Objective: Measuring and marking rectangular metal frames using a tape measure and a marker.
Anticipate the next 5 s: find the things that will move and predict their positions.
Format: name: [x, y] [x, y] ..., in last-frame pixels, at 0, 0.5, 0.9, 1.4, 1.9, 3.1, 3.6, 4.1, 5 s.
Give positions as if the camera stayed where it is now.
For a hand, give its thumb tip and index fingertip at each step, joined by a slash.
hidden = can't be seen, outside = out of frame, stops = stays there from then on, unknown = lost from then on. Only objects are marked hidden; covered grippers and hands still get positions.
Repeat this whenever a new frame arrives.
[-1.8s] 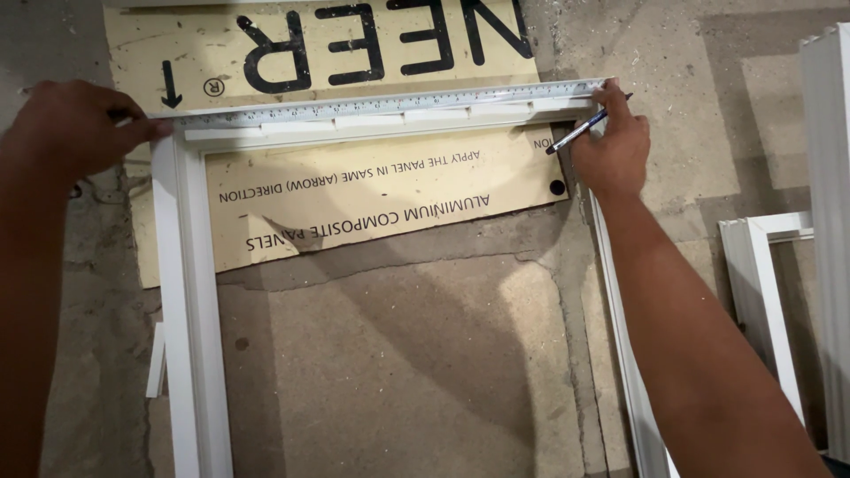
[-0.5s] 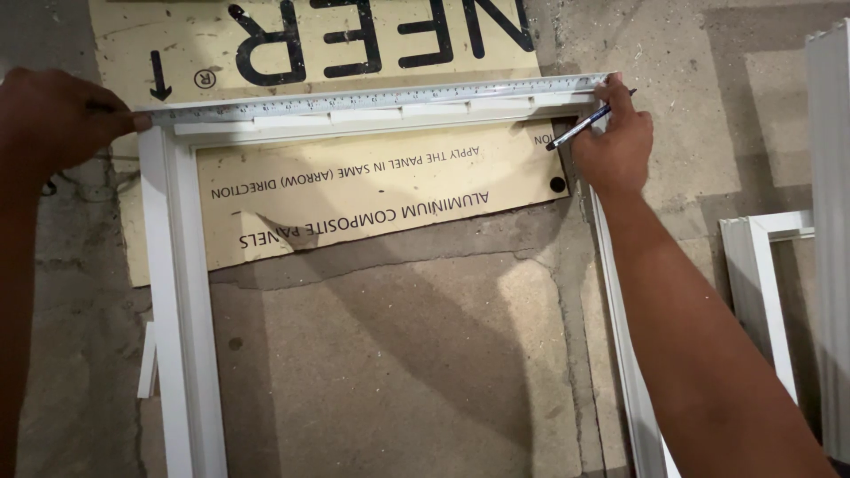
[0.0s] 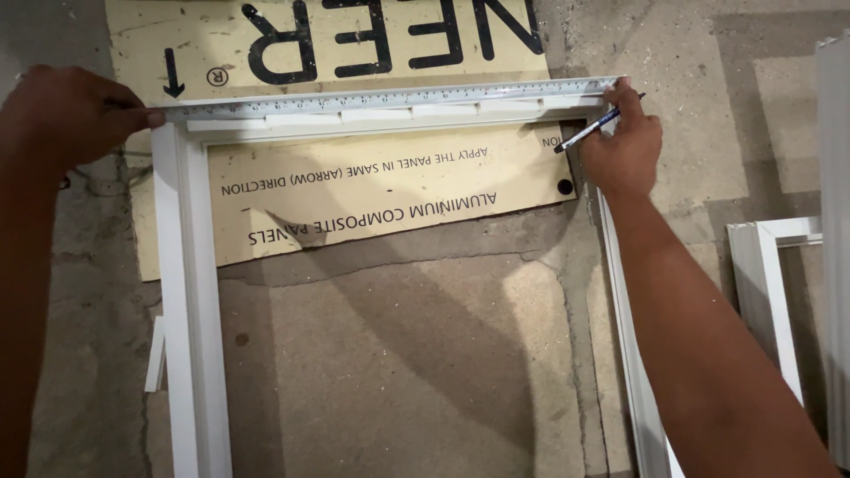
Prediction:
black marker pen: [596, 125] [597, 124] [614, 123] [597, 124] stops
left hand: [160, 121]/[129, 114] [169, 118]/[144, 108] [167, 119]/[143, 127] [165, 118]/[137, 115] stops
right hand: [591, 115]/[611, 93] [567, 122]/[608, 92] [613, 113]/[632, 84] [606, 127]/[622, 85] [609, 127]/[620, 85] [605, 127]/[625, 78] stops

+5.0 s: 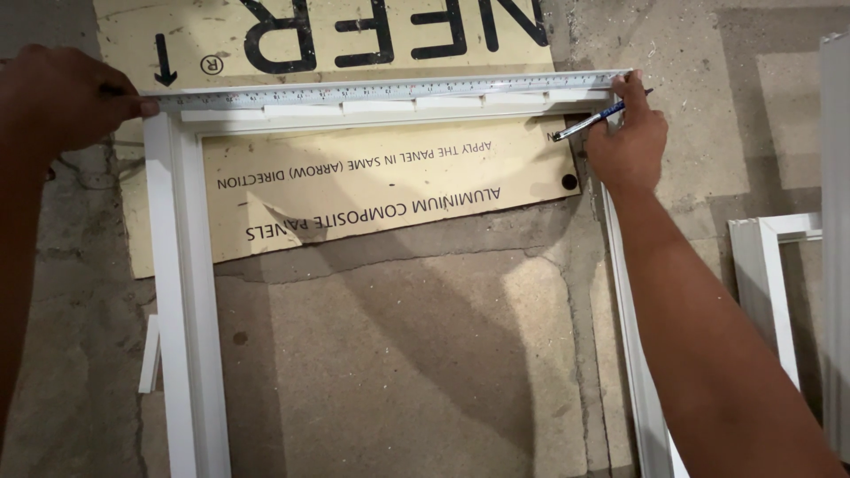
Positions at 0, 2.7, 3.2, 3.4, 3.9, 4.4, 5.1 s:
steel tape measure: [385, 90] [377, 379] [382, 386] [378, 386] [381, 390] [388, 388] [385, 382]
black marker pen: [598, 117] [659, 369] [643, 361] [643, 362] [644, 362] [646, 356] [571, 444]
right hand: [605, 123]/[626, 77] [628, 342]/[645, 344] [611, 335]/[632, 335] [613, 337]/[635, 337] [614, 336]/[637, 337] [619, 338]/[636, 337] [520, 411]/[498, 404]

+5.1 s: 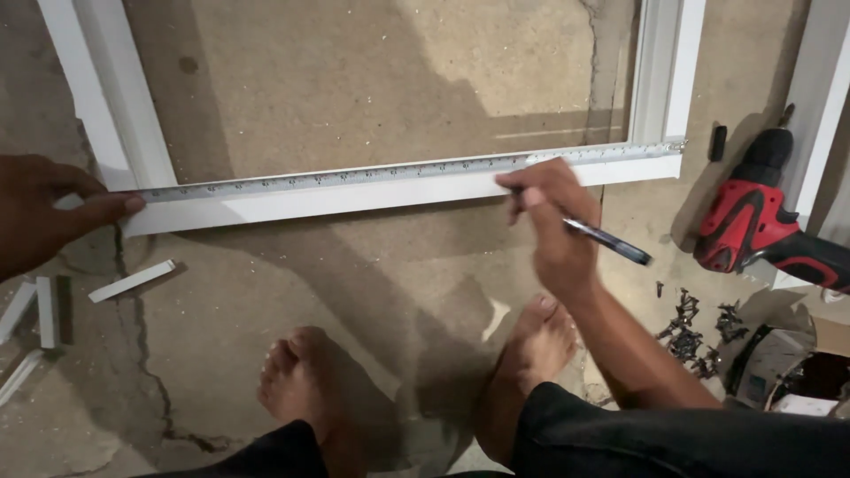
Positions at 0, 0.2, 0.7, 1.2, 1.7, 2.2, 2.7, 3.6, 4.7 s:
steel tape measure: [392, 173] [395, 173] [390, 168] [398, 161] [420, 157] [424, 142] [435, 155] [429, 157] [426, 160]
black marker pen: [587, 231] [542, 221] [712, 210] [741, 168] [778, 187] [774, 163] [764, 155] [622, 194] [570, 182]
left hand: [139, 211]/[100, 212] [141, 208]/[101, 212] [318, 405]/[301, 391] [410, 418]/[365, 409] [156, 180]/[121, 179] [170, 167]/[133, 169] [184, 187]/[146, 187] [189, 201]/[142, 213] [180, 200]/[136, 215]
right hand: [537, 191]/[512, 186] [492, 192]/[491, 187] [695, 146]/[695, 141] [696, 119]/[722, 110] [747, 129]/[759, 126] [742, 116]/[753, 115] [736, 115]/[745, 114] [592, 154]/[564, 153] [513, 157]/[532, 158]

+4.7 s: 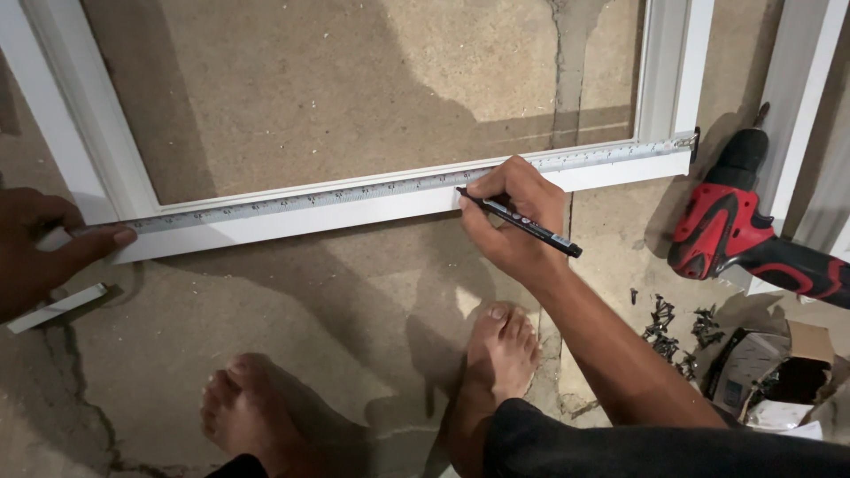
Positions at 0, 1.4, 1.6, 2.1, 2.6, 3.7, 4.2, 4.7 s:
steel tape measure: [392, 187] [392, 180] [385, 169] [398, 110] [373, 78] outside outside outside
black marker pen: [521, 223] [503, 280] [493, 310] [462, 299] [451, 378] outside outside outside
white rectangular metal frame: [372, 40] [372, 40] [372, 40] [342, 7] [380, 53] outside outside outside
left hand: [131, 237]/[84, 254] [133, 226]/[84, 237] [116, 205]/[77, 215] [132, 197]/[97, 204] [95, 174]/[62, 190] outside outside outside
right hand: [464, 198]/[482, 199] [450, 253]/[463, 244] [443, 269]/[446, 256] [453, 261]/[450, 241] [446, 336]/[429, 315] outside outside outside

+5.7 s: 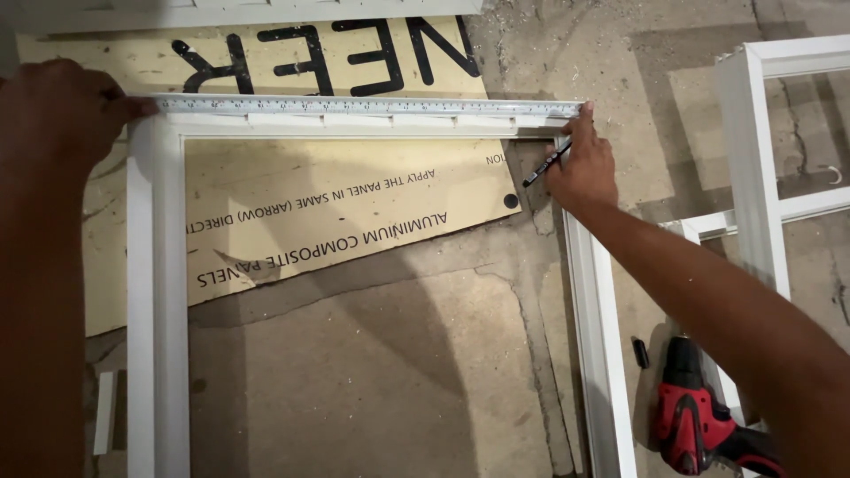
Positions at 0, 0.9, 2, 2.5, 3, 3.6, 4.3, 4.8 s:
steel tape measure: [365, 106] [374, 109] [375, 110] [380, 162] [385, 430] outside [403, 447] [415, 416]
black marker pen: [547, 163] [546, 162] [555, 162] [589, 173] [615, 387] [611, 440] [612, 372] [612, 341]
white rectangular metal frame: [375, 312] [385, 320] [380, 336] [380, 336] [380, 336] [380, 336] [364, 332] [369, 300]
left hand: [151, 110]/[105, 115] [160, 112]/[125, 118] [167, 124]/[134, 136] [164, 178]/[132, 170] unknown
right hand: [554, 149]/[592, 104] [553, 150]/[586, 101] [563, 161]/[583, 92] [582, 162]/[594, 152] [602, 370]/[617, 363] [618, 434]/[628, 428] [616, 368]/[624, 361] [605, 331]/[619, 326]

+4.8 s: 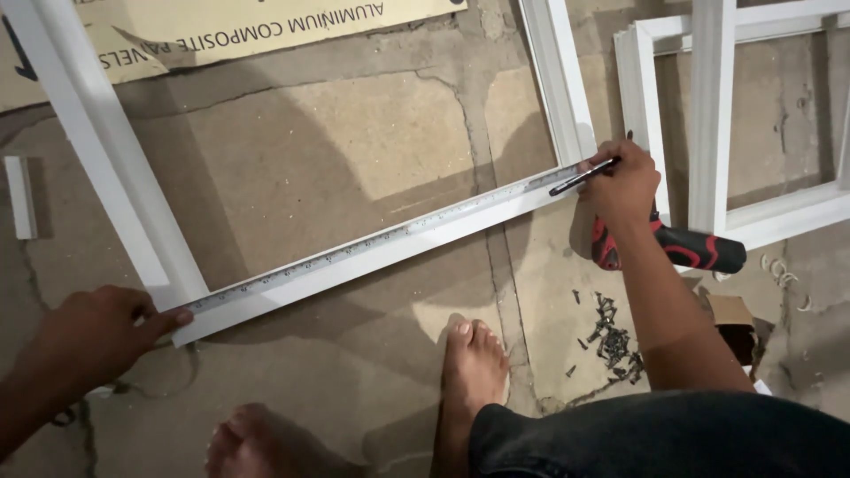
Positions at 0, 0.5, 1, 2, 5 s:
steel tape measure: [385, 236] [388, 240] [387, 237] [386, 234] outside
black marker pen: [586, 175] [589, 174] [588, 169] [594, 172] outside
left hand: [186, 319]/[139, 333] [194, 323]/[144, 344] [190, 322]/[149, 339] [191, 315]/[160, 321] outside
right hand: [581, 165]/[596, 160] [582, 163]/[596, 159] [583, 158]/[599, 153] [592, 162]/[604, 156] outside

